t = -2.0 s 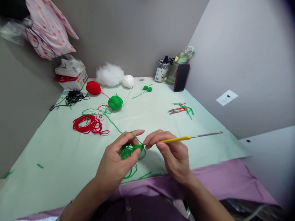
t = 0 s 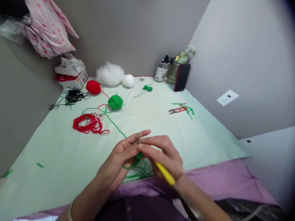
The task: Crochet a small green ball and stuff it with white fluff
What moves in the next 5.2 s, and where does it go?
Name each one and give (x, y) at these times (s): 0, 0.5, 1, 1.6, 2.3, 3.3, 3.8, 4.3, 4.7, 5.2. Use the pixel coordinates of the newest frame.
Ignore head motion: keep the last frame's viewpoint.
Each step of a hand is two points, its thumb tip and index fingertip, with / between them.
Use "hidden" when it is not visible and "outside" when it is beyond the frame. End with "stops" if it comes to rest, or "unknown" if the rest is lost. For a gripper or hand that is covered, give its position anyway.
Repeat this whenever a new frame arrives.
yellow-handled crochet hook: (165, 173) (172, 135) (171, 130) (175, 132) (174, 150) (176, 142) (171, 163) (162, 174) (175, 138) (169, 134)
small green crochet piece: (138, 156) (142, 149) (138, 150) (136, 150) (132, 149) (135, 147) (129, 147) (137, 146) (135, 151) (139, 148)
left hand: (143, 143)/(147, 131) (143, 144)/(146, 132) (142, 149)/(145, 133) (140, 148)/(144, 133) (138, 146)/(142, 134) (138, 143)/(140, 133) (136, 142)/(139, 133) (141, 142)/(141, 127) (138, 144)/(142, 129) (142, 144)/(140, 124)
right hand: (147, 152)/(140, 146) (156, 136)/(150, 138) (160, 134)/(153, 138) (160, 137)/(152, 141) (154, 146)/(145, 149) (157, 142)/(147, 144) (147, 149)/(139, 150) (144, 152)/(136, 149) (159, 140)/(152, 140) (154, 137)/(148, 139)

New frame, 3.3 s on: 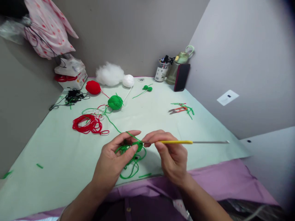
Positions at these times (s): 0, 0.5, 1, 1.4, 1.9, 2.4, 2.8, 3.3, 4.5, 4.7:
yellow-handled crochet hook: (175, 142) (170, 164) (162, 175) (175, 138) (169, 135) (167, 138) (168, 131) (172, 132) (169, 153) (153, 186)
small green crochet piece: (135, 148) (129, 147) (136, 147) (134, 152) (139, 148) (141, 151) (141, 151) (136, 151) (132, 153) (129, 151)
left hand: (138, 144)/(139, 134) (136, 143)/(139, 134) (140, 143)/(140, 128) (137, 145)/(141, 129) (141, 145)/(139, 125) (144, 148)/(140, 125) (144, 148)/(140, 124) (142, 149)/(143, 131) (140, 150)/(146, 137) (140, 147)/(142, 134)
right hand: (156, 142)/(146, 144) (147, 150)/(138, 150) (144, 152)/(135, 150) (159, 140)/(152, 141) (153, 138)/(147, 140) (151, 140)/(144, 141) (156, 135)/(150, 139) (158, 136)/(151, 141) (147, 152)/(139, 156) (139, 152)/(131, 153)

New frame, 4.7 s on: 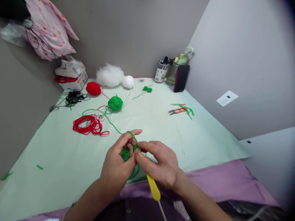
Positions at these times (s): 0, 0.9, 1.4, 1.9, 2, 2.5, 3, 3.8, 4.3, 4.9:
yellow-handled crochet hook: (153, 187) (175, 141) (172, 134) (173, 138) (173, 138) (164, 165) (174, 163) (175, 143) (170, 136) (170, 133)
small green crochet piece: (130, 152) (140, 150) (138, 151) (134, 151) (133, 152) (130, 149) (136, 149) (134, 154) (140, 155) (134, 157)
left hand: (140, 148)/(142, 135) (142, 146)/(139, 127) (142, 150)/(141, 131) (141, 149)/(145, 134) (141, 149)/(147, 136) (137, 147)/(143, 140) (141, 147)/(139, 133) (138, 151)/(142, 130) (144, 152)/(140, 127) (138, 153)/(146, 136)
right hand: (139, 153)/(131, 154) (158, 141)/(150, 142) (158, 137)/(151, 141) (157, 143)/(149, 147) (157, 143)/(148, 148) (144, 155)/(134, 156) (150, 151)/(142, 149) (158, 145)/(151, 147) (157, 140)/(151, 143) (159, 136)/(154, 141)

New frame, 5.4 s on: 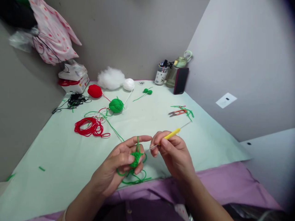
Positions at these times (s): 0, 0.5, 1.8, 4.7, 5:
yellow-handled crochet hook: (171, 135) (167, 137) (147, 111) (146, 110) (145, 110)
small green crochet piece: (135, 160) (141, 151) (136, 129) hidden (130, 126)
left hand: (139, 157)/(150, 138) (148, 154)/(142, 129) (139, 121)/(138, 113) unknown
right hand: (162, 138)/(156, 144) (151, 140)/(144, 141) (138, 114)/(136, 119) (137, 111)/(134, 116) (138, 112)/(134, 116)

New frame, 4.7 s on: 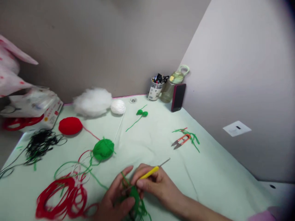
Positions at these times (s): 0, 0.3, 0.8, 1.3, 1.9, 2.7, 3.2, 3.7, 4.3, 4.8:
yellow-handled crochet hook: (149, 173) (150, 189) (156, 200) outside (197, 186) (174, 166) (182, 168) outside (179, 174) (186, 188)
small green crochet piece: hidden (128, 211) outside outside (124, 193) (135, 185) (127, 183) (125, 176) (128, 186) (124, 182)
right hand: (137, 184)/(132, 186) (140, 201)/(133, 203) (138, 216)/(131, 211) outside (168, 177)/(156, 185) (160, 166)/(151, 175) (164, 169)/(152, 179) (148, 194)/(133, 195) (156, 173)/(144, 181) (156, 176)/(143, 178)

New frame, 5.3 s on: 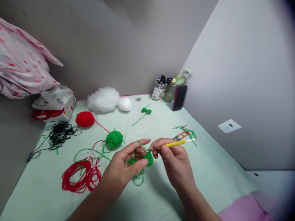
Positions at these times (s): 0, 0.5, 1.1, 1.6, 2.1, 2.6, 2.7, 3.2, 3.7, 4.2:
yellow-handled crochet hook: (174, 144) (176, 145) (169, 190) (159, 188) (171, 152) (182, 148) (176, 150) (173, 142) (177, 150) (159, 197)
small green crochet piece: (147, 160) (138, 158) (135, 154) (142, 154) (145, 161) (139, 157) (144, 161) (145, 162) (140, 162) (137, 156)
left hand: (148, 158)/(148, 141) (143, 156)/(148, 141) (140, 151)/(141, 138) (146, 150)/(145, 136) (147, 157)/(147, 139) (144, 150)/(147, 140) (146, 152)/(147, 140) (149, 161)/(149, 143) (145, 161)/(150, 157) (143, 154)/(145, 139)
right hand: (162, 145)/(155, 147) (161, 147)/(153, 152) (151, 161)/(140, 160) (149, 159)/(139, 158) (156, 152)/(149, 154) (163, 150)/(155, 151) (160, 150)/(152, 151) (163, 144)/(155, 150) (162, 153)/(153, 158) (147, 162)/(139, 164)

